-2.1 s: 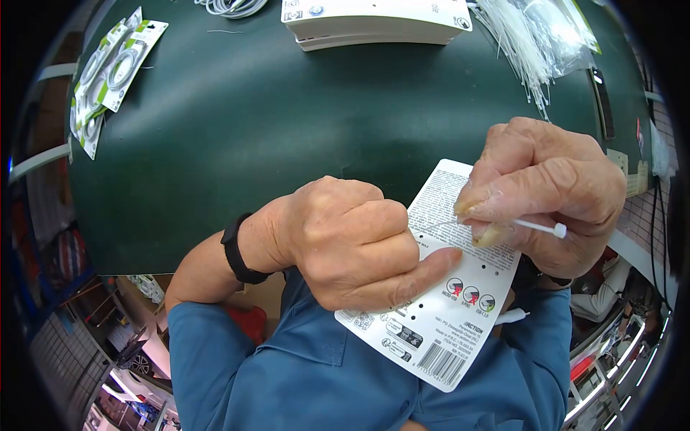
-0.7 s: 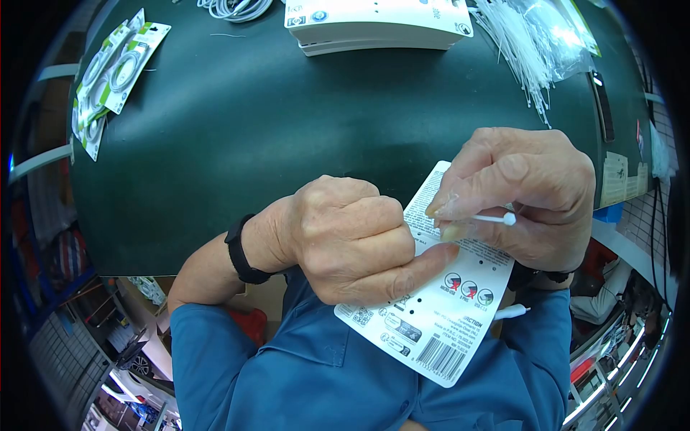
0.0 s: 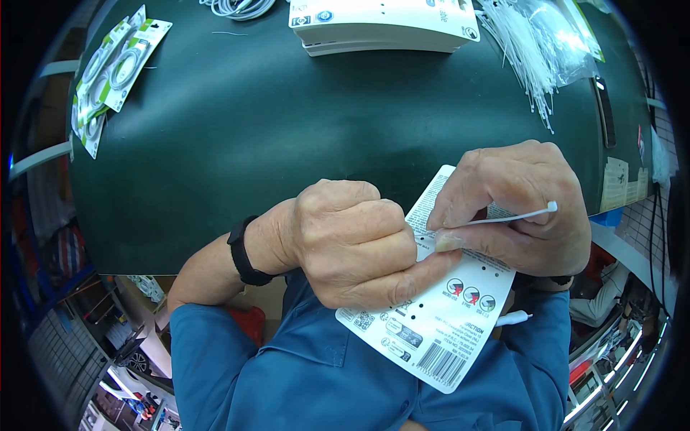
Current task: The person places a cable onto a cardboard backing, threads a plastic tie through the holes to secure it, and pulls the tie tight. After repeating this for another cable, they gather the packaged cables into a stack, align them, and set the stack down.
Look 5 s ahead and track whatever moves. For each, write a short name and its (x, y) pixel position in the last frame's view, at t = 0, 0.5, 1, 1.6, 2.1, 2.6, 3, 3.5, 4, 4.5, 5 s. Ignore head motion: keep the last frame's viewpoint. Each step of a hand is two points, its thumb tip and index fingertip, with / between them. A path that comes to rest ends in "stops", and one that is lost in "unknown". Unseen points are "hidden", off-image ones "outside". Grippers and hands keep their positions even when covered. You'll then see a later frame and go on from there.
green and white cardboard backing card: (433, 282) (435, 270) (439, 222) (395, 16) outside (404, 11) (405, 13) (404, 15) (402, 11) (411, 14) (417, 24)
coiled white USB cable: (513, 318) (522, 293) (495, 231) (383, 6) outside (393, 2) (398, 8) (401, 11) (402, 5) (410, 10) (419, 21)
white plastic zip tie: (496, 220) (486, 197) (467, 122) hidden hidden hidden hidden hidden (399, 103) (394, 122) (398, 113)
left hand: (412, 266)/(448, 252) (421, 247)/(453, 234) (423, 211)/(463, 187) (366, 19)/outside outside (388, 9)/outside (395, 19)/(384, 7) (401, 27)/(388, 11) (400, 20)/(389, 5) (406, 32)/(390, 6) (404, 29)/(382, 1)
right hand: (441, 246)/(457, 228) (442, 224)/(455, 207) (443, 175)/(451, 169) (546, 60)/(573, 53) (415, 103)/(432, 78) (445, 74)/(445, 55) (423, 90)/(430, 74) (413, 85)/(424, 72) (387, 120)/(414, 121) (429, 85)/(439, 56) (431, 92)/(437, 75)

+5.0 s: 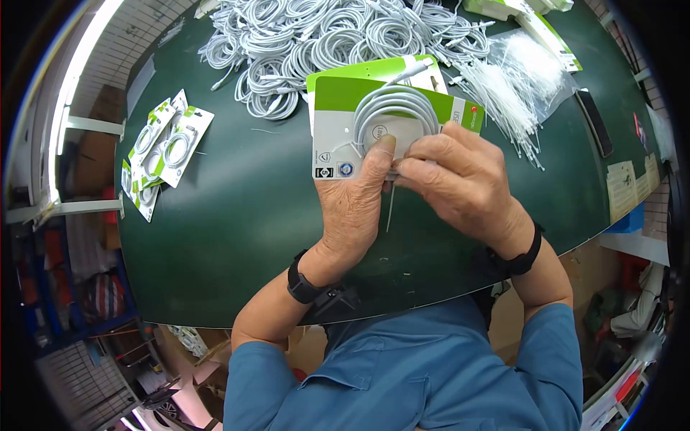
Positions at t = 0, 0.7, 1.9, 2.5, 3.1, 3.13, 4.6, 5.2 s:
green and white cardboard backing card: (395, 129) (392, 126) (398, 128) (397, 124) (394, 112) (395, 113) (407, 128) (403, 118)
coiled white USB cable: (396, 127) (395, 125) (396, 123) (401, 126) (398, 114) (399, 114) (411, 127) (408, 122)
white plastic zip tie: (391, 200) (402, 196) (419, 207) (408, 198) (414, 212) (415, 213) (417, 138) (423, 190)
left hand: (385, 138)/(369, 115) (390, 143)/(384, 128) (379, 141)/(360, 108) (391, 136)/(381, 117) (387, 130)/(370, 107) (387, 130)/(370, 107) (402, 140)/(402, 128) (396, 139)/(391, 124)
right hand: (413, 179)/(411, 169) (409, 187)/(405, 174) (408, 184)/(410, 172) (408, 180)/(407, 170) (406, 189)/(411, 181) (405, 190)/(411, 182) (429, 150)/(414, 126) (433, 189)/(423, 178)

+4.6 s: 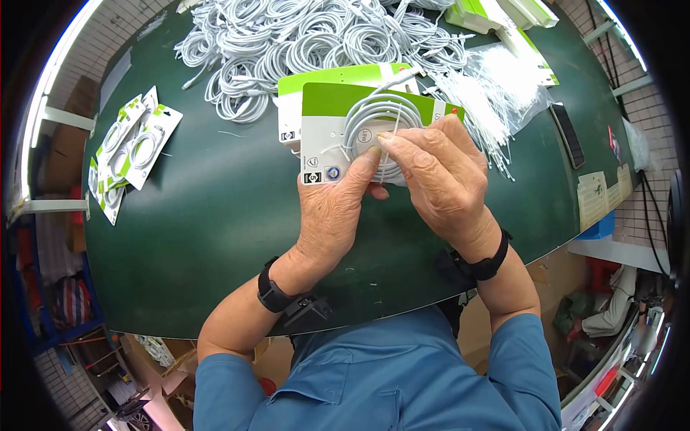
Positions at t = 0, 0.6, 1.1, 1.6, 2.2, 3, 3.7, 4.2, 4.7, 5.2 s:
green and white cardboard backing card: (379, 136) (376, 125) (376, 126) (377, 129) (380, 133) (380, 135) (397, 141) (417, 165) (424, 177) (432, 173)
coiled white USB cable: (384, 136) (381, 130) (381, 131) (382, 132) (386, 137) (381, 132) (399, 145) (420, 176) (428, 187) (424, 180)
white plastic zip tie: (389, 147) (394, 200) (388, 199) (385, 197) (381, 196) (378, 185) (389, 195) (408, 214) hidden hidden
left hand: (374, 149)/(374, 136) (369, 148)/(363, 131) (368, 148)/(362, 130) (372, 151)/(366, 135) (372, 155)/(372, 145) (371, 156)/(371, 147) (382, 163)/(376, 139) (399, 189)/(392, 153) (406, 194)/(400, 157) (410, 190)/(414, 155)
right hand: (401, 159)/(388, 134) (404, 199)/(396, 188) (397, 185)/(394, 174) (396, 176)/(389, 168) (391, 179)/(387, 169) (393, 175)/(387, 164) (487, 88)/(478, 83) (454, 188)/(439, 181) (449, 194)/(436, 180) (452, 191)/(441, 161)

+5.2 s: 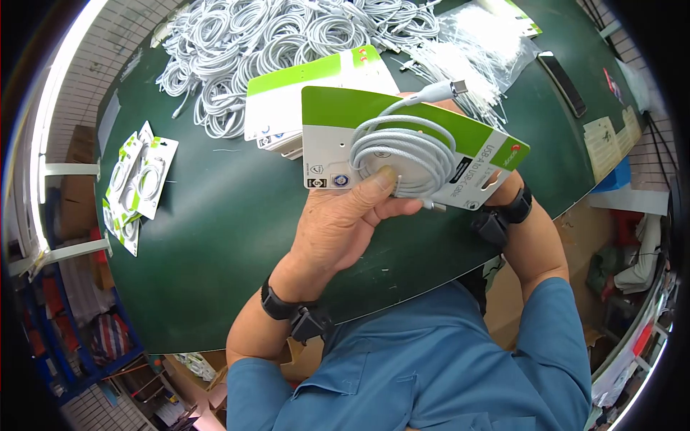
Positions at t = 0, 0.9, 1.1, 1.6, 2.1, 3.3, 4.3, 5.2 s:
green and white cardboard backing card: (410, 149) (383, 202) (378, 173) (354, 166) (353, 194) (357, 185) (365, 178) (378, 186)
coiled white USB cable: (403, 157) (402, 226) (380, 189) (351, 169) (356, 199) (360, 191) (364, 190) (378, 197)
white plastic zip tie: hidden (387, 182) (394, 159) hidden hidden (345, 165) (348, 164) (361, 171)
left hand: (386, 170)/(390, 134) (378, 182)/(367, 192) (373, 182)/(370, 176) (352, 192)/(351, 169) (333, 207)/(327, 156) (334, 195)/(338, 187) (335, 196)/(339, 191) (347, 204)/(351, 197)
right hand: (434, 163)/(418, 134) (401, 170)/(413, 167) (397, 138)/(398, 139) (390, 147)/(378, 127) (376, 180)/(362, 160) (378, 179)/(381, 170) (449, 79)/(453, 74) (450, 80)/(452, 70)

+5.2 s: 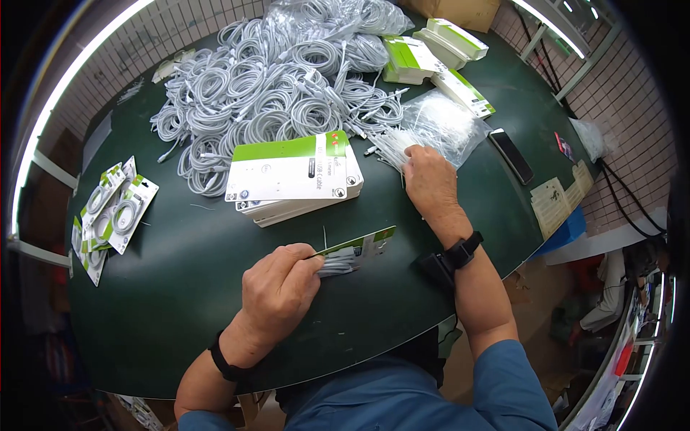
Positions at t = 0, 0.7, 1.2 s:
green and white cardboard backing card: (339, 253) (347, 263) (352, 272)
coiled white USB cable: (337, 263) (347, 271) (355, 279)
white plastic zip tie: (325, 239) (334, 245) (341, 252)
white plastic zip tie: hidden (409, 144) (370, 192)
left hand: (310, 268)/(315, 261) (319, 275)/(326, 271) (331, 286)/(335, 277)
right hand: (407, 164)/(409, 155) (403, 150)/(402, 153) (366, 199)/(366, 206)

